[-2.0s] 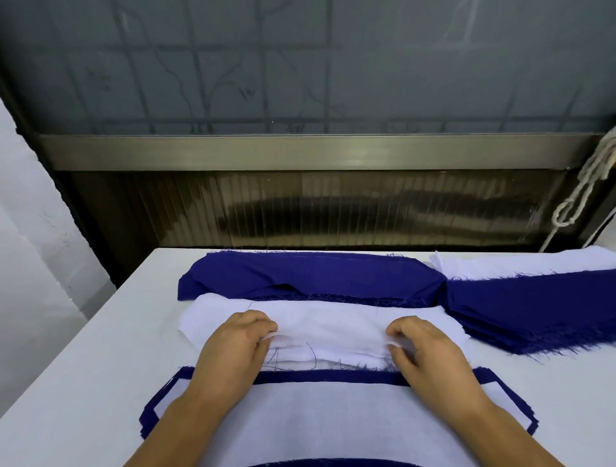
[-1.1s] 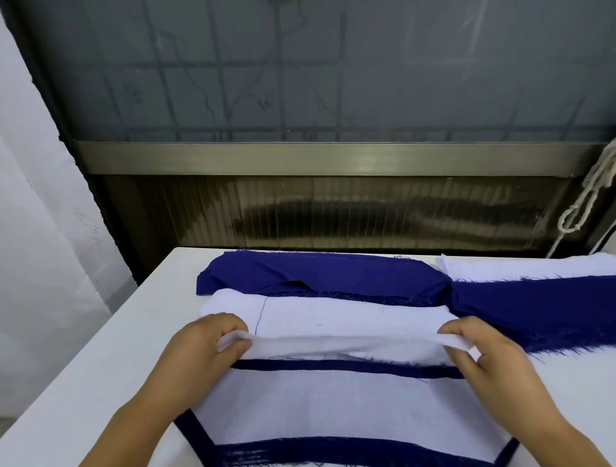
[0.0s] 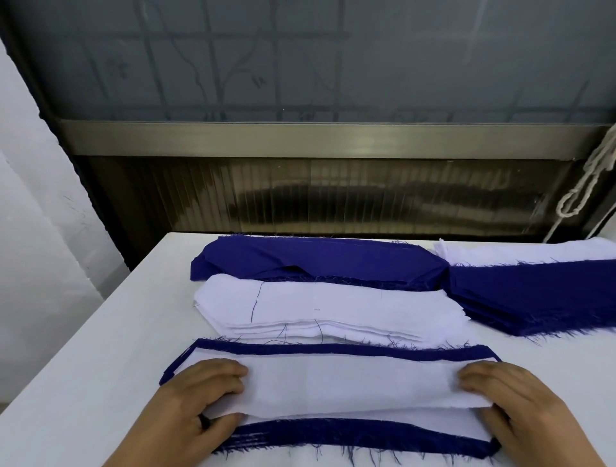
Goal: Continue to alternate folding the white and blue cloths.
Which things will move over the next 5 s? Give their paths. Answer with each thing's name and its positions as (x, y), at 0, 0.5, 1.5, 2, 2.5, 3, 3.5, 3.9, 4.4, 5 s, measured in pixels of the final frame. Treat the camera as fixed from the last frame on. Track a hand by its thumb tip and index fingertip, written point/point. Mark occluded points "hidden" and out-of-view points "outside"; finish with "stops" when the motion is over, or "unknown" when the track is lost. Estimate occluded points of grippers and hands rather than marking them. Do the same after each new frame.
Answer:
blue cloth strip: (321, 260) (321, 260) (321, 260) (321, 260) (321, 260) (322, 257) (323, 269) (338, 345) (345, 378) (343, 381)
left hand: (247, 410)/(245, 398) (245, 408)/(250, 388) (271, 386)/(275, 373) (265, 360)/(260, 363) (277, 274)/(274, 246) (291, 277)/(269, 247) (250, 278)/(258, 269) (242, 343)/(242, 344) (246, 385)/(248, 382) (218, 404)/(226, 403)
right hand: (485, 380)/(459, 385) (491, 392)/(471, 399) (442, 401)/(433, 388) (449, 367)/(460, 374) (392, 281)/(387, 267) (400, 277)/(398, 275) (421, 310)/(410, 300) (451, 347)/(443, 348) (516, 402)/(477, 384) (522, 411)/(482, 393)

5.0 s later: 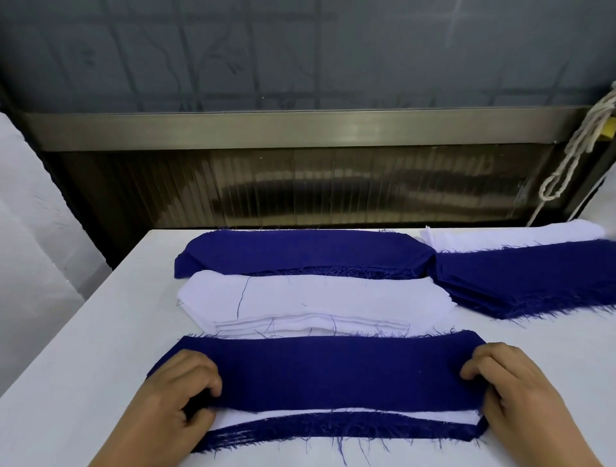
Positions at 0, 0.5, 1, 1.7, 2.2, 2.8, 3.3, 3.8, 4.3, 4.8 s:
blue cloth strip: (308, 251) (308, 251) (308, 251) (308, 251) (308, 248) (307, 246) (305, 242) (325, 321) (324, 370) (327, 374)
left hand: (203, 403)/(211, 402) (222, 410)/(218, 416) (227, 404)/(240, 386) (264, 263)/(262, 236) (257, 262)/(261, 252) (266, 269)/(263, 271) (254, 266)/(258, 259) (251, 334)/(257, 332) (236, 382)/(242, 380) (244, 392)/(248, 391)
right hand: (506, 392)/(468, 377) (498, 378)/(467, 376) (426, 387)/(422, 382) (382, 265)/(378, 245) (387, 263)/(380, 260) (383, 262)/(378, 265) (393, 254)/(390, 256) (403, 340)/(406, 332) (439, 375)/(432, 380) (513, 394)/(464, 354)

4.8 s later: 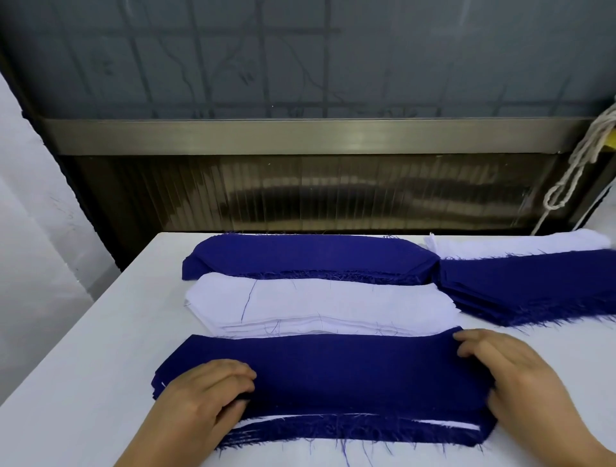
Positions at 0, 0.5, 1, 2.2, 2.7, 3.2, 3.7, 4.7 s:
white cloth strip: (321, 300) (321, 300) (321, 300) (323, 299) (323, 297) (323, 294) (334, 362) (337, 376)
left hand: (251, 391)/(253, 392) (251, 393)/(255, 395) (260, 400)/(253, 405) (283, 314)/(288, 291) (272, 310)/(276, 314) (258, 304)/(263, 306) (252, 378)/(242, 382) (257, 392)/(252, 394)
right hand: (517, 401)/(468, 360) (535, 396)/(486, 360) (461, 353)/(444, 356) (392, 316)/(379, 308) (394, 313)/(391, 315) (408, 306)/(399, 306) (443, 373)/(430, 377) (426, 383)/(427, 386)

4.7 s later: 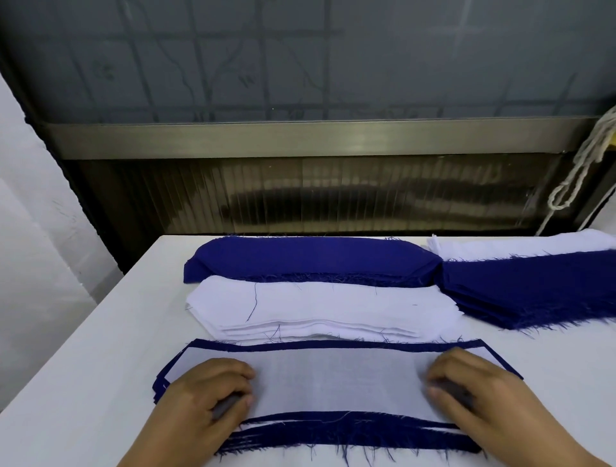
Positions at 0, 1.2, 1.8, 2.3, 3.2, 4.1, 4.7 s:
white cloth strip: (323, 303) (324, 298) (324, 296) (339, 359) (335, 380) (315, 358) (315, 358)
left hand: (257, 397)/(253, 399) (278, 313)/(285, 311) (265, 313)/(275, 312) (241, 362)/(246, 362) (264, 403)/(254, 411) (251, 308)/(253, 313) (271, 265)/(276, 250)
right hand: (429, 388)/(430, 392) (397, 315)/(389, 317) (411, 309)/(397, 307) (448, 377)/(429, 374) (431, 408)/(430, 403) (409, 318)/(407, 323) (385, 269)/(378, 264)

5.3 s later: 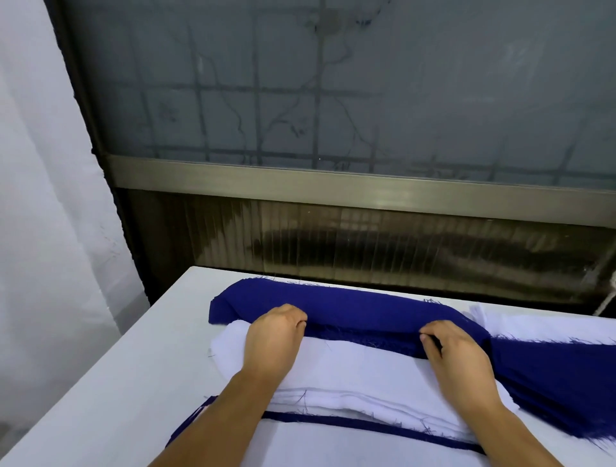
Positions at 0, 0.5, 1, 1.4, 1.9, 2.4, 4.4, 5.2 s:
blue cloth strip: (350, 310) (350, 311) (349, 312) (349, 308) (350, 307) (372, 353) hidden (352, 457)
left hand: (298, 316)/(304, 317) (305, 319)/(309, 310) (306, 325)/(309, 325) (300, 328)/(309, 323) (295, 313)/(299, 310) (263, 335)/(270, 328) unknown
right hand: (428, 336)/(422, 336) (423, 341)/(418, 338) (423, 337)/(417, 336) (428, 333)/(424, 328) (431, 332)/(423, 329) (493, 365)/(477, 365) unknown

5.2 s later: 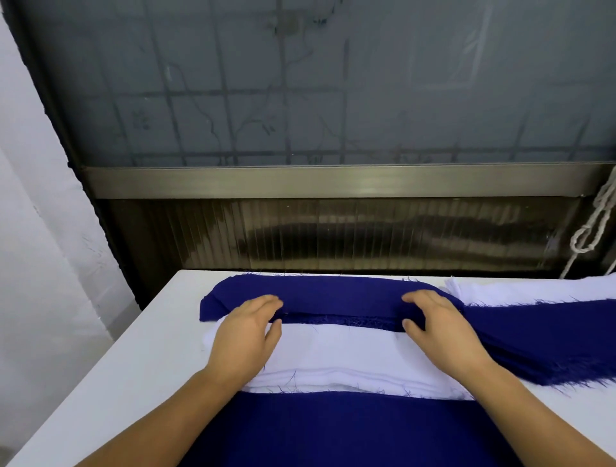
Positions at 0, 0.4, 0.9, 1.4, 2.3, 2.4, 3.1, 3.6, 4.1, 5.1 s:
blue cloth strip: (335, 298) (335, 298) (332, 296) (331, 296) (362, 381) (363, 372) (360, 422) (360, 441) stops
left hand: (277, 321)/(280, 300) (283, 321)/(286, 299) (267, 341)/(276, 330) (271, 315)/(277, 307) (258, 365)/(265, 367) (246, 361)/(249, 358) (236, 436)/(245, 432) (222, 452)/(243, 449) (239, 454)/(236, 460) (282, 416)/(258, 419)
right hand: (406, 320)/(403, 296) (415, 315)/(405, 305) (415, 320)/(408, 315) (417, 317)/(408, 311) (481, 371)/(470, 375) (496, 378)/(479, 380) (549, 436)/(497, 401) outside/(499, 439) (553, 463)/(511, 453) (468, 409)/(487, 420)

